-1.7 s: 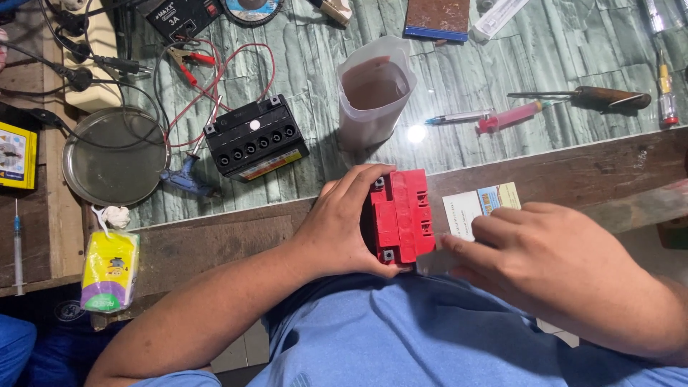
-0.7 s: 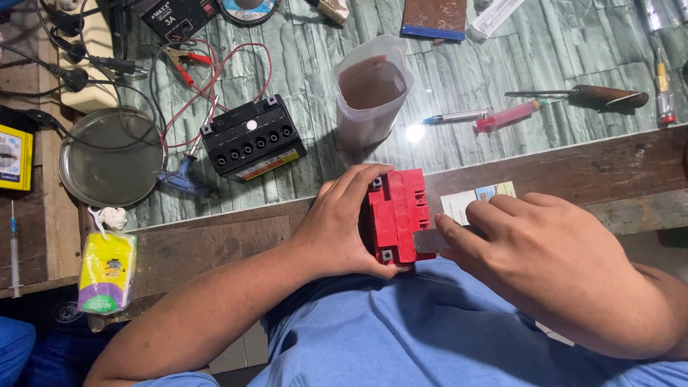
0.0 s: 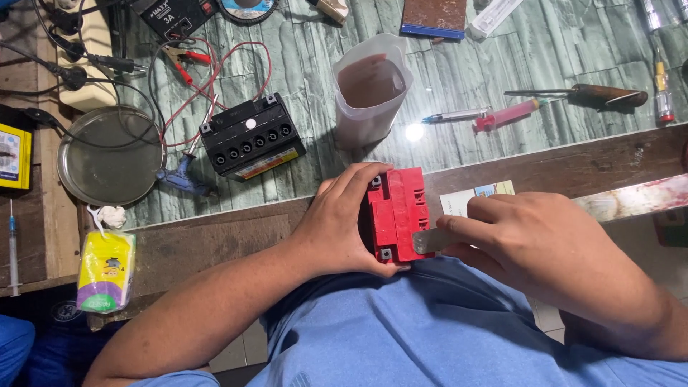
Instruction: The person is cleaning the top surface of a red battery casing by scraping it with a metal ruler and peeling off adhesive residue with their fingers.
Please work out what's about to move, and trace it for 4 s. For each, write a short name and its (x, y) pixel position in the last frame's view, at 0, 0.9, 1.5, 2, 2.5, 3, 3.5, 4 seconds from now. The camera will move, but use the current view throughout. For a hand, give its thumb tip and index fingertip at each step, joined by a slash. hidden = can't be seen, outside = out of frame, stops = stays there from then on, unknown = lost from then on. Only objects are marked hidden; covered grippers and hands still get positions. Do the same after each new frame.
metal ruler: (559, 217) (560, 209) (560, 207) (514, 210) (517, 205) (529, 206) (546, 199) (558, 195)
left hand: (404, 272)/(391, 169) (403, 275)/(392, 168) (399, 269)/(392, 168) (405, 276)/(392, 168) (411, 272)/(404, 245) (404, 275)/(411, 238) stops
right hand: (445, 253)/(452, 230) (447, 242)/(458, 216) (436, 239)/(459, 223) (443, 243)/(451, 224) (454, 230)/(446, 214) (486, 230)/(475, 205) (489, 227)/(483, 202) (482, 221)/(486, 209)

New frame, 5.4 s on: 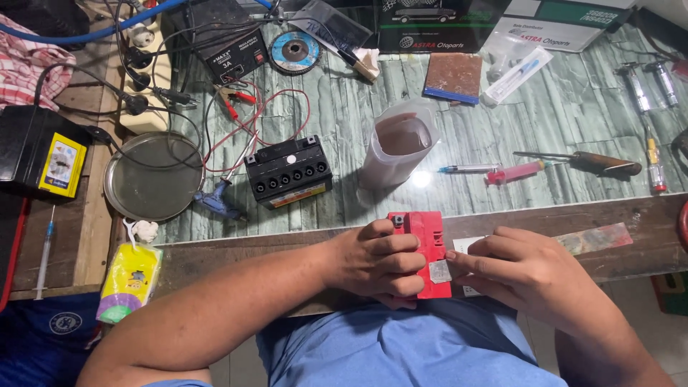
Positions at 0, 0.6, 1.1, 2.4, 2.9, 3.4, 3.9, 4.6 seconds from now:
red-topped battery: (419, 255) (417, 256) (417, 255) (418, 255) (418, 255) (415, 254) (405, 252) (396, 254)
metal ruler: (533, 253) (540, 251) (539, 251) (550, 257) (543, 263) (559, 262) (549, 270) (535, 279)
left hand: (416, 305)/(415, 282) (416, 302)/(416, 282) (418, 302)/(418, 281) (417, 300)/(419, 246) (406, 302)/(436, 241) (430, 316)/(421, 223) (418, 292)/(395, 216) (424, 294)/(371, 237)
right hand: (462, 277)/(451, 259) (459, 278)/(449, 259) (461, 278)/(450, 260) (456, 285)/(445, 269) (478, 282)/(459, 257) (512, 279)/(482, 254) (499, 285)/(473, 253) (465, 290)/(463, 271)

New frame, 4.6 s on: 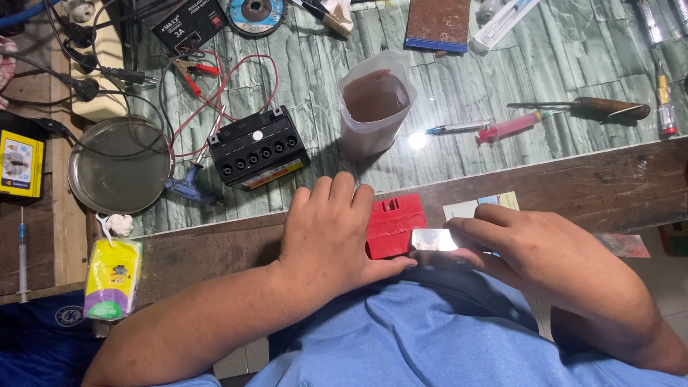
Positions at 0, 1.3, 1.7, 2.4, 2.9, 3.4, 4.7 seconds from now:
metal ruler: (532, 242) (540, 241) (542, 239) (552, 231) (546, 241) (577, 218) (536, 137)
left hand: (415, 266)/(356, 211) (424, 258)/(398, 197) (422, 253)/(398, 197) (423, 244)/(400, 201) (421, 251)/(400, 191) (412, 234)/(400, 199) (406, 232)/(411, 206)
right hand: (458, 258)/(456, 238) (460, 258)/(453, 232) (460, 255)/(454, 229) (463, 249)/(445, 213) (457, 260)/(446, 219) (539, 211)/(521, 172) (604, 93)/(550, 138)

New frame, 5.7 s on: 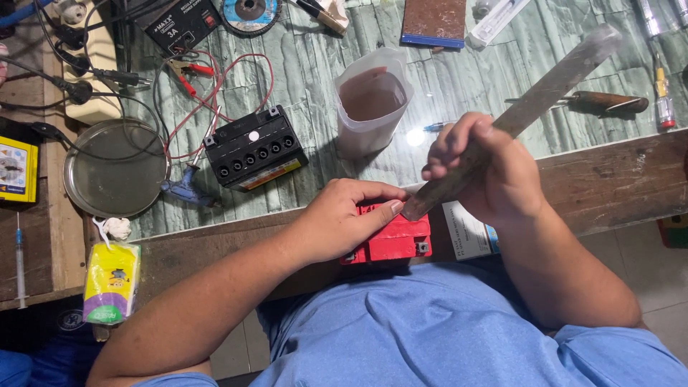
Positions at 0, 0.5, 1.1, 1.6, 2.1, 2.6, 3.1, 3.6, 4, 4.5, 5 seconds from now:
metal ruler: (507, 127) (528, 149) (486, 145) (494, 148) (511, 152) (493, 155) (552, 190) (574, 204) (568, 208) (556, 228) (589, 176)
left hand: (397, 206)/(409, 199) (400, 202)/(410, 197) (388, 181)/(407, 201) (386, 185)/(403, 204) (401, 204)/(407, 199) (402, 206)/(407, 199) (402, 209)/(406, 200) (408, 221)/(404, 210) (407, 221)/(405, 209) (408, 219)/(407, 208) (391, 232)/(405, 207)
right hand: (477, 125)/(460, 155) (438, 186)/(434, 206) (426, 184)/(437, 210) (430, 186)/(432, 212) (433, 186)/(435, 210) (431, 186)/(433, 208) (458, 200)/(436, 204) (482, 209)/(460, 213) (471, 216)/(457, 218) (459, 231)/(446, 236) (522, 195)/(496, 226)

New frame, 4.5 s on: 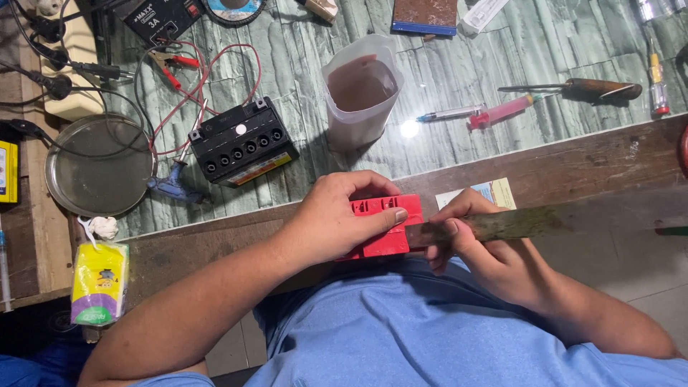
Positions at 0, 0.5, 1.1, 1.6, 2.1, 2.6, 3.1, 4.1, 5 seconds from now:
red-topped battery: (380, 227) (381, 227) (381, 222) (399, 208) stops
metal ruler: (550, 219) (583, 167) (539, 229) (512, 236) (514, 230) (521, 222) (520, 221) (521, 223) (500, 225)
left hand: (401, 213)/(400, 202) (384, 227)/(398, 201) (357, 261)/(398, 192) (383, 256)/(404, 175) (398, 256)/(406, 175) (397, 249)/(406, 176) (397, 249)/(406, 175) (397, 249)/(406, 174) (389, 268)/(405, 172)
right hand: (453, 224)/(440, 230) (516, 187)/(490, 219) (508, 235)/(474, 190) (486, 250)/(450, 221) (489, 244)/(448, 217) (499, 242)/(452, 211) (498, 240)/(451, 209) (487, 247)/(449, 216) (477, 250)/(438, 220)

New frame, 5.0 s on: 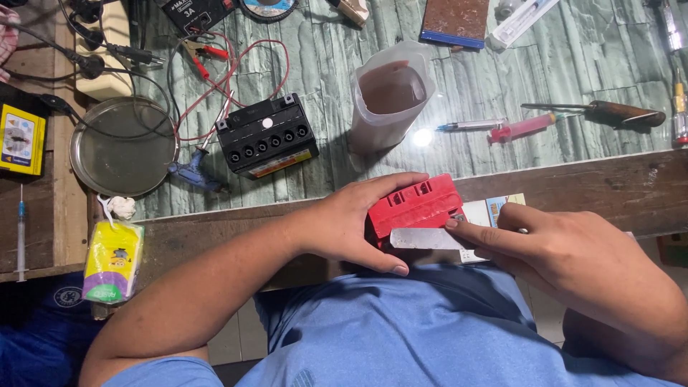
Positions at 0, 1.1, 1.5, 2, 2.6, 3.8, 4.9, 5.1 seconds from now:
metal ruler: (516, 239) (522, 243) (519, 245) (512, 244) (510, 239) (574, 177) (599, 219) (601, 219)
left hand: (402, 271)/(425, 177) (406, 260)/(424, 177) (404, 260)/(425, 177) (402, 259)/(424, 178) (404, 258)/(426, 178) (408, 263)/(428, 178) (412, 255)/(440, 203) (411, 252)/(442, 203)
right hand: (490, 261)/(453, 228) (495, 267)/(456, 228) (490, 266)/(454, 228) (479, 259)/(449, 229) (475, 255)/(449, 228) (586, 169)/(581, 175) (553, 215)/(587, 210) (552, 215)/(586, 210)

